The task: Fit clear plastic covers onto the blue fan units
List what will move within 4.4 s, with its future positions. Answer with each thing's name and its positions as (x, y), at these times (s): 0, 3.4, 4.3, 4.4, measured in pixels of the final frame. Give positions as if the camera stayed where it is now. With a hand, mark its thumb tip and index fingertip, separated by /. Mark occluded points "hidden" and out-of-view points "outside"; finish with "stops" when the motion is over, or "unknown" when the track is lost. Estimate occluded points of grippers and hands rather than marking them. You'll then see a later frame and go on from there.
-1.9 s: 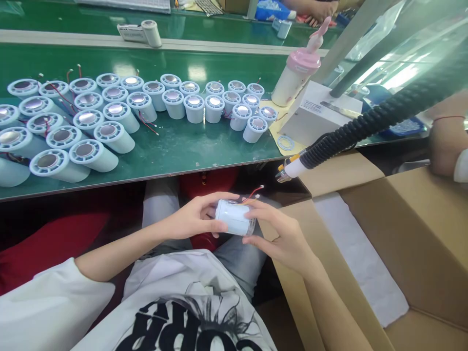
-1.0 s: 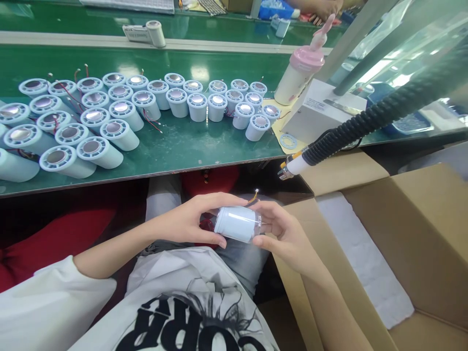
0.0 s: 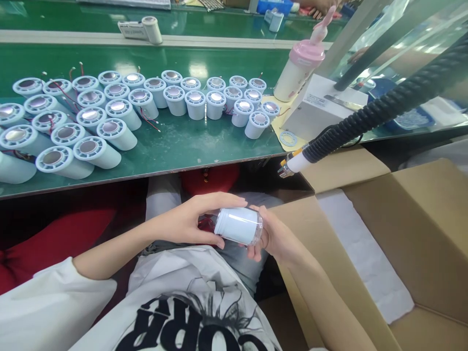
light blue fan unit: (238, 225) (209, 60) stops
clear plastic cover: (246, 227) (209, 63) stops
light blue fan unit: (144, 103) (184, 177) (233, 206) (231, 201)
clear plastic cover: hidden (284, 215) (241, 210) (238, 205)
left hand: (222, 248)/(247, 204) (187, 151)/(197, 169) (231, 228)/(243, 192) (230, 223)/(238, 188)
right hand: (257, 204)/(243, 225) (266, 223)/(265, 189) (254, 194)/(260, 211) (251, 204)/(251, 204)

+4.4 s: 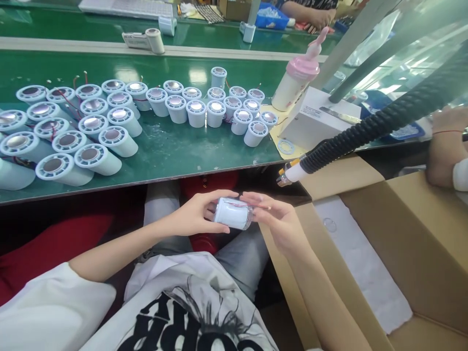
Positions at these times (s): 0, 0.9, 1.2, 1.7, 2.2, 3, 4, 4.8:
light blue fan unit: (232, 214) (231, 223) (233, 225) (233, 226) (233, 227) (235, 225) (207, 71) (225, 73)
clear plastic cover: (238, 214) (239, 224) (240, 227) (241, 228) (241, 229) (241, 226) (207, 76) (224, 76)
light blue fan unit: (176, 108) (176, 108) (176, 108) (176, 108) (176, 108) (176, 108) (176, 108) (179, 150)
left hand: (230, 233)/(238, 197) (226, 247)/(244, 202) (224, 248)/(242, 204) (222, 249)/(242, 205) (219, 250)/(242, 207) (224, 249)/(241, 203) (210, 67)/(207, 61) (177, 146)/(162, 134)
right hand: (251, 214)/(250, 213) (243, 241)/(245, 212) (247, 234)/(245, 212) (250, 214)/(244, 217) (248, 201)/(232, 236) (244, 242)/(242, 208) unknown

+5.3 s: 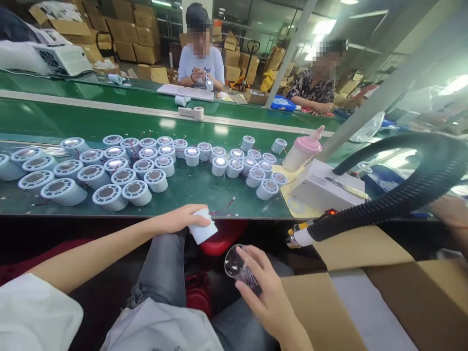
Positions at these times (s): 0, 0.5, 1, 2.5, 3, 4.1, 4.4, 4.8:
light blue fan unit: (203, 226) (232, 260) (241, 270) (285, 245) (278, 255) (264, 300) stops
clear plastic cover: (242, 267) (247, 271) (249, 274) (290, 252) (283, 261) (272, 305) stops
left hand: (211, 220)/(206, 222) (239, 268)/(241, 252) (236, 290)/(250, 255) (283, 248)/(287, 229) (269, 266)/(276, 237) (244, 324)/(281, 281) (243, 327)/(280, 282) (242, 328)/(278, 281)
right hand: (241, 278)/(236, 250) (241, 278)/(243, 278) (261, 265)/(262, 279) (285, 261)/(294, 250) (277, 278)/(289, 260) (283, 329)/(281, 288) (286, 315)/(280, 292) (291, 294)/(271, 298)

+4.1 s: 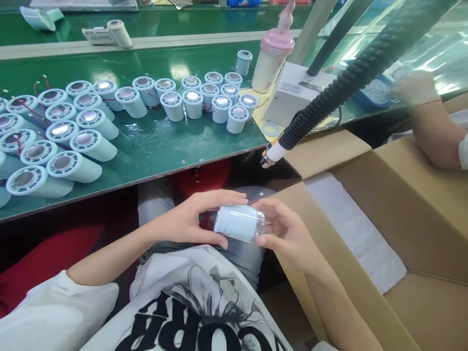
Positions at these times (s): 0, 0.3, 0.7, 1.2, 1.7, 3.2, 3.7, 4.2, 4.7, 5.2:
light blue fan unit: (238, 223) (237, 225) (237, 224) (237, 225) (238, 218) (189, 41) stops
clear plastic cover: (247, 224) (246, 225) (246, 226) (245, 227) (245, 219) (190, 45) stops
light blue fan unit: (132, 101) (132, 101) (132, 101) (132, 101) (132, 101) (117, 105) (137, 143) (186, 189) (207, 224) (214, 205)
clear plastic cover: hidden hidden hidden hidden hidden hidden hidden (279, 214) (233, 205) (234, 210)
left hand: (223, 247)/(248, 203) (222, 249)/(248, 204) (221, 251)/(246, 203) (222, 247)/(245, 211) (224, 246)/(243, 192) (135, 91)/(129, 87) (155, 144)/(135, 135) (173, 155)/(198, 186) (225, 206)/(221, 219) (220, 228)/(224, 195)
right hand: (255, 238)/(253, 208) (256, 227)/(252, 212) (259, 209)/(247, 219) (251, 201)/(238, 242) (251, 236)/(246, 200) unknown

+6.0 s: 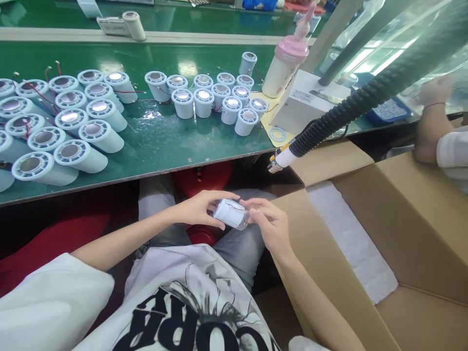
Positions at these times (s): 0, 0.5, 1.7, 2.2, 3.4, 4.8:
light blue fan unit: (230, 213) (233, 209) (237, 220) (238, 224) (236, 221) hidden
clear plastic cover: (238, 216) (240, 211) (245, 222) (246, 227) (243, 224) hidden
left hand: (227, 230)/(240, 199) (232, 228)/(240, 196) (226, 242)/(246, 203) (224, 245)/(247, 206) (227, 237)/(243, 199) unknown
right hand: (251, 209)/(247, 224) (245, 230)/(243, 211) (253, 229)/(251, 209) (257, 214)/(248, 215) (242, 239)/(246, 217) (324, 239)/(333, 233)

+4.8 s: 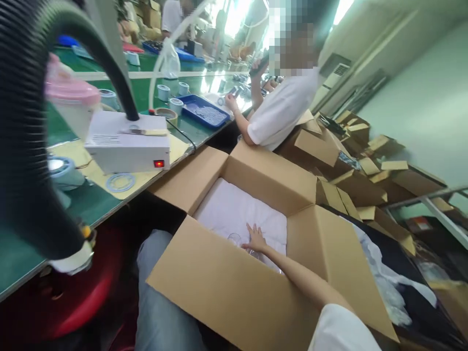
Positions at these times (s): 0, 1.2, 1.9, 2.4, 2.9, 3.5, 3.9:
white packing sheet: (243, 218) (406, 273) (388, 264) stops
clear plastic cover: (235, 240) (210, 209) (255, 214) hidden hidden hidden hidden
thin clear plastic wrap: hidden (258, 230) (258, 230) (254, 220) (249, 212) (249, 210) (244, 215)
right hand: (242, 241)/(244, 229) (383, 243)/(380, 240) (256, 206)/(252, 206) (258, 209)/(259, 207) (256, 196)/(257, 196) (243, 195)/(241, 196) (247, 206)/(249, 204)

